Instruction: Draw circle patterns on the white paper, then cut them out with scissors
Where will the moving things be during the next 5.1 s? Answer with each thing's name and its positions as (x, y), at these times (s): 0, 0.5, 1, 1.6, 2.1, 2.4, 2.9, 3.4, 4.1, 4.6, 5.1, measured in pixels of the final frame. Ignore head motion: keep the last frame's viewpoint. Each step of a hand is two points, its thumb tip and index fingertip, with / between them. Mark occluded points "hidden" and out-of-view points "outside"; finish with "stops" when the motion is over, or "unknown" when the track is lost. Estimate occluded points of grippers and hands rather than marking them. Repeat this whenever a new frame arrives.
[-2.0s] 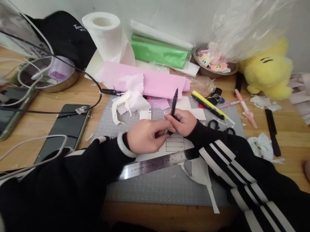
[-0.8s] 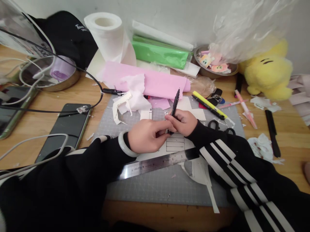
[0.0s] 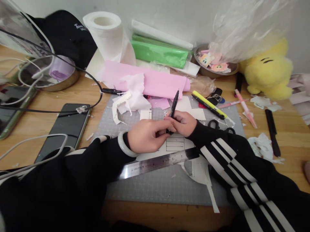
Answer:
black marker pen: (173, 111) (181, 104) (184, 103) (184, 103) (184, 104) (237, 93) (210, 144) (204, 144) (195, 158) stops
left hand: (166, 134)/(172, 135) (169, 131)/(172, 129) (170, 131)/(174, 129) (168, 131)/(173, 130) (170, 132)/(175, 132) (172, 133)/(178, 133) stops
right hand: (164, 118)/(165, 122) (171, 108)/(170, 116) (175, 106)/(172, 114) (174, 106)/(171, 114) (175, 106)/(172, 114) (215, 98)/(204, 101) (189, 141)/(183, 140) (184, 143)/(179, 139) (179, 144)/(175, 144) stops

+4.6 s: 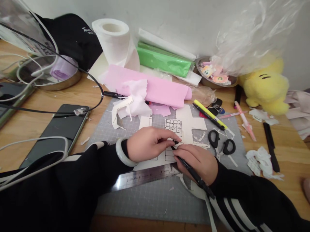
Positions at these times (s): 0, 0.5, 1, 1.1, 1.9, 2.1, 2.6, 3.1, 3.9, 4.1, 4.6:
black marker pen: (193, 173) (194, 173) (203, 156) (204, 150) (205, 138) (199, 131) (197, 126) (201, 130) (207, 132) stops
right hand: (177, 157)/(173, 155) (178, 157)/(174, 156) (183, 151)/(180, 150) (184, 147)/(181, 146) (185, 140)/(184, 140) (180, 134)/(181, 136) (179, 132)/(181, 135) (185, 133)/(186, 137) (190, 134)/(190, 139) stops

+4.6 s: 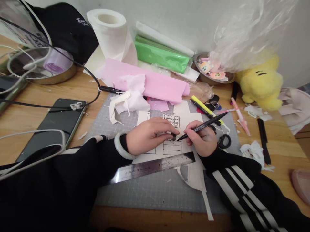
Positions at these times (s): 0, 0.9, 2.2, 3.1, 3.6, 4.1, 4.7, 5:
black marker pen: (202, 126) (200, 169) (189, 168) (191, 169) (204, 133) (206, 133) (210, 137) (210, 137)
right hand: (186, 129)/(186, 134) (180, 151)/(176, 153) (175, 152)/(172, 149) (178, 152)/(175, 152) (186, 132)/(182, 135) (186, 134)/(184, 138) (192, 137)/(190, 141) (190, 138)/(189, 141)

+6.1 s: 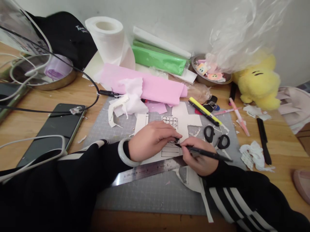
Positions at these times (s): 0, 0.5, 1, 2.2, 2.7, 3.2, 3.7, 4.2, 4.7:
black marker pen: (203, 152) (195, 168) (194, 168) (206, 134) (204, 133) (191, 180) (191, 175) (189, 174) (188, 173)
small black pen cap: (176, 140) (179, 141) (180, 141) (180, 141) (175, 137) (170, 133) (170, 135) (165, 137) (166, 139)
left hand: (175, 137)/(182, 138) (173, 137)/(183, 140) (173, 137)/(183, 140) (174, 137)/(184, 140) (172, 134)/(178, 133) (166, 131)/(171, 128) (166, 132)/(172, 130) (161, 134)/(166, 131) (161, 136)/(167, 133)
right hand: (184, 146)/(181, 148) (180, 151)/(177, 152) (180, 151)/(177, 153) (186, 136)/(186, 139) (187, 134)/(187, 137) (166, 167)/(164, 170) (163, 171)/(159, 170) (162, 171)/(159, 172) (159, 170)/(158, 172)

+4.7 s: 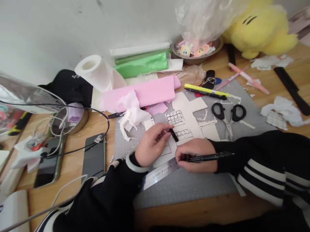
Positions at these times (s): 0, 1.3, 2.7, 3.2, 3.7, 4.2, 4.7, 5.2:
black marker pen: (206, 158) (206, 160) (206, 160) (205, 161) (205, 160) (208, 154) (204, 152) (204, 151)
left hand: (169, 134)/(173, 129) (170, 136)/(177, 132) (173, 138)/(178, 132) (175, 140)/(179, 135) stops
right hand: (179, 164)/(178, 165) (180, 164)/(179, 166) (180, 164)/(179, 166) (180, 164)/(179, 166) (180, 164)/(179, 166) (183, 147)/(183, 146) stops

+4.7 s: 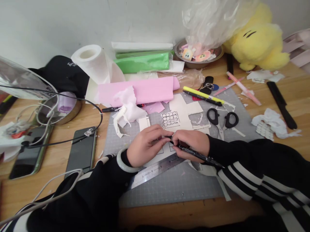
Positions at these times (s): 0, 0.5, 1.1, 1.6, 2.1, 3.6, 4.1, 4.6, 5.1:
black marker pen: (197, 154) (196, 153) (198, 152) (197, 148) (198, 150) (179, 113) (174, 113) (175, 111) (186, 178)
right hand: (176, 147)/(174, 147) (175, 147)/(174, 146) (177, 145)/(177, 146) (176, 141)/(177, 142) (178, 144)/(179, 144) (164, 125)/(166, 124) (163, 128)/(167, 129) (166, 125)/(169, 126) (171, 156)/(171, 156)

